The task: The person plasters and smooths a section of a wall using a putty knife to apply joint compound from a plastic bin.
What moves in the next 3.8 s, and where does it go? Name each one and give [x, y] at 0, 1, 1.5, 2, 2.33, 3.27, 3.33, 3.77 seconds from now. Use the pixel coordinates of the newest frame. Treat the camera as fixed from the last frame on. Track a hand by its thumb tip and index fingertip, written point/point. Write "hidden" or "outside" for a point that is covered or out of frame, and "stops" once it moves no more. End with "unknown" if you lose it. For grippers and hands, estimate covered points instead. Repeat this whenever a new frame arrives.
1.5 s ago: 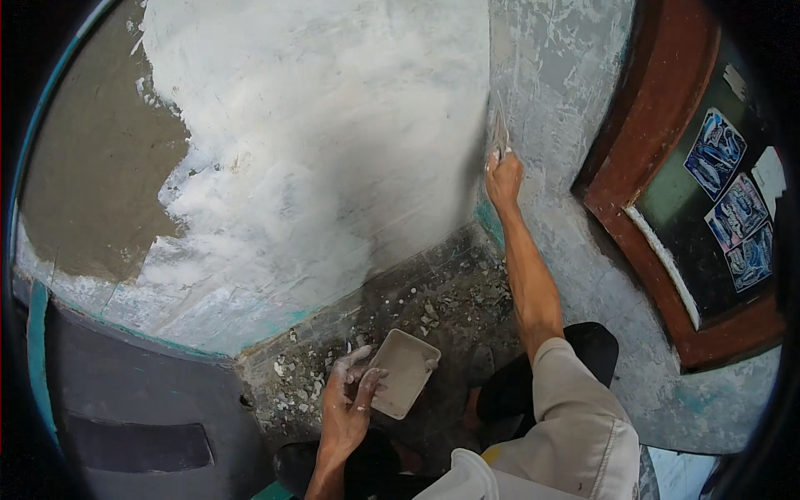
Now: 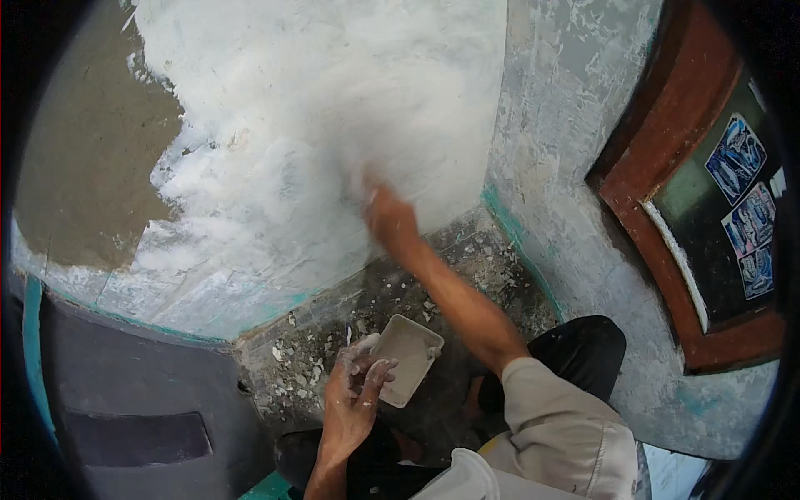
flat red-and-white plastering scraper: [365, 175] [413, 240] [425, 255] [421, 260] [420, 257] [430, 244] [467, 240] [484, 299]
left hand: [384, 364]/[375, 340] [289, 369]/[286, 354] [297, 417]/[285, 422] [293, 422]/[276, 431] [290, 417]/[276, 428] unknown
right hand: [384, 195]/[386, 186] [414, 257]/[421, 256] [461, 273]/[465, 269] [458, 269]/[452, 261] [456, 266]/[449, 258] [496, 257]/[490, 249] [505, 253]/[502, 245] [507, 312]/[496, 304]

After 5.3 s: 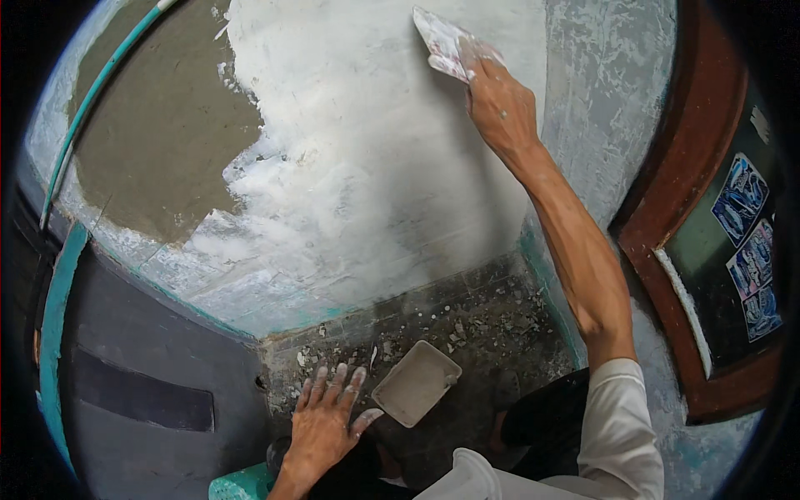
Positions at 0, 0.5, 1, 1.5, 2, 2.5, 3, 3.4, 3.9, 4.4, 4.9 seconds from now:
flat red-and-white plastering scraper: [455, 45] [492, 85] [410, 77] [366, 144] [384, 172] [334, 168] [405, 39] [411, 302] [336, 314] [241, 330] [264, 361]
metal putty knife: hidden [446, 379] [446, 379] [446, 379] [446, 379] [446, 379] [446, 379] [446, 379] [446, 362] [445, 345] [444, 374]
left hand: [378, 416]/[360, 373] [376, 418]/[355, 376] [378, 419]/[361, 375] [377, 421]/[362, 377] [378, 420]/[363, 375] [386, 420]/[373, 375] [379, 420]/[366, 375] [364, 411]/[347, 376] [359, 390]/[349, 358] [234, 360]/[241, 345] [227, 376]/[235, 364]
right hand: [477, 87]/[467, 55] [481, 101]/[482, 82] [432, 114]/[423, 83] [399, 164]/[380, 142] [417, 176]/[394, 153] [358, 187]/[348, 172] [426, 81]/[406, 55] [428, 309]/[430, 304] [369, 334]/[361, 326] [443, 354]/[439, 343] [442, 370]/[449, 368]

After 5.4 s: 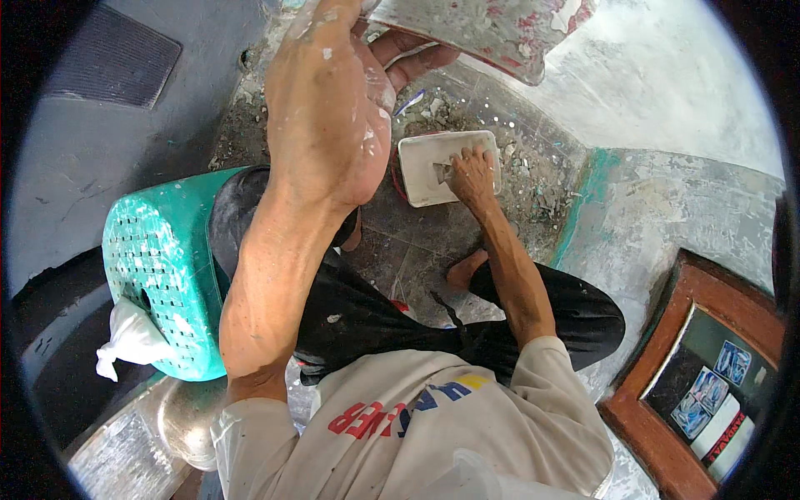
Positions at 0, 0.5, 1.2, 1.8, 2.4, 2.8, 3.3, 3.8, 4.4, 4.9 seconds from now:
flat red-and-white plastering scraper: [481, 27] [492, 38] [463, 28] [536, 149] [544, 132] [537, 204] [545, 170] [555, 79] [572, 57] hidden
metal putty knife: [445, 172] [433, 174] [500, 174] [597, 170] [626, 153] [590, 209] [587, 162] [469, 176] [472, 179] [474, 182]
left hand: outside outside [378, 7]/outside [491, 89]/[503, 91] [476, 60]/[494, 54] [516, 124]/[527, 121] [511, 98]/[518, 89] [483, 64]/[483, 53] [530, 87]/[522, 68] [552, 86]/[537, 42]
right hand: [452, 169]/[455, 158] [436, 179]/[444, 163] [521, 176]/[518, 166] [605, 195]/[630, 177] [625, 189]/[644, 170] [621, 223]/[619, 202] [600, 180]/[594, 170] [475, 164]/[479, 147] [571, 96]/[556, 81] unknown

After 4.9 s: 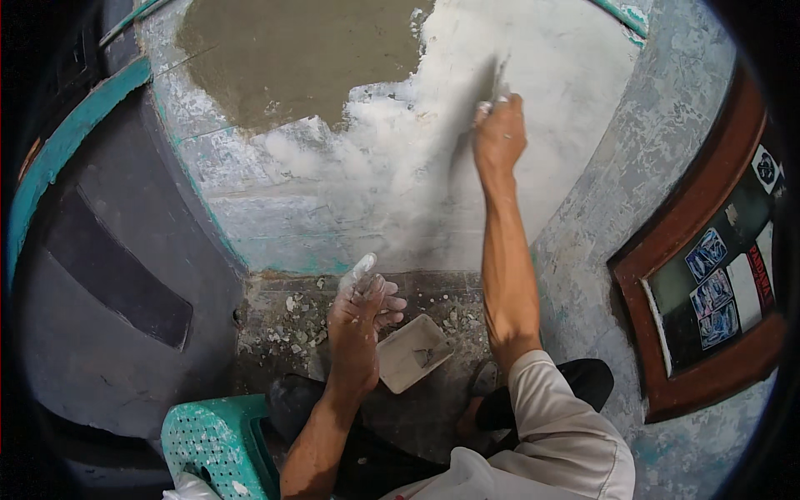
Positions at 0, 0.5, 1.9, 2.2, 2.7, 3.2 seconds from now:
flat red-and-white plastering scraper: [499, 82] [369, 145] [460, 72] [422, 96] [442, 145] [379, 147]
left hand: [377, 286]/[372, 263] [358, 293]/[352, 267] [348, 298]/[339, 267] [350, 307]/[341, 276] [353, 304]/[341, 272] [374, 303]/[359, 269]
right hand: [485, 106]/[495, 101] [367, 174]/[366, 149] [449, 111]/[459, 96] [414, 129]/[416, 100] [446, 178]/[450, 153] [381, 176]/[379, 150]

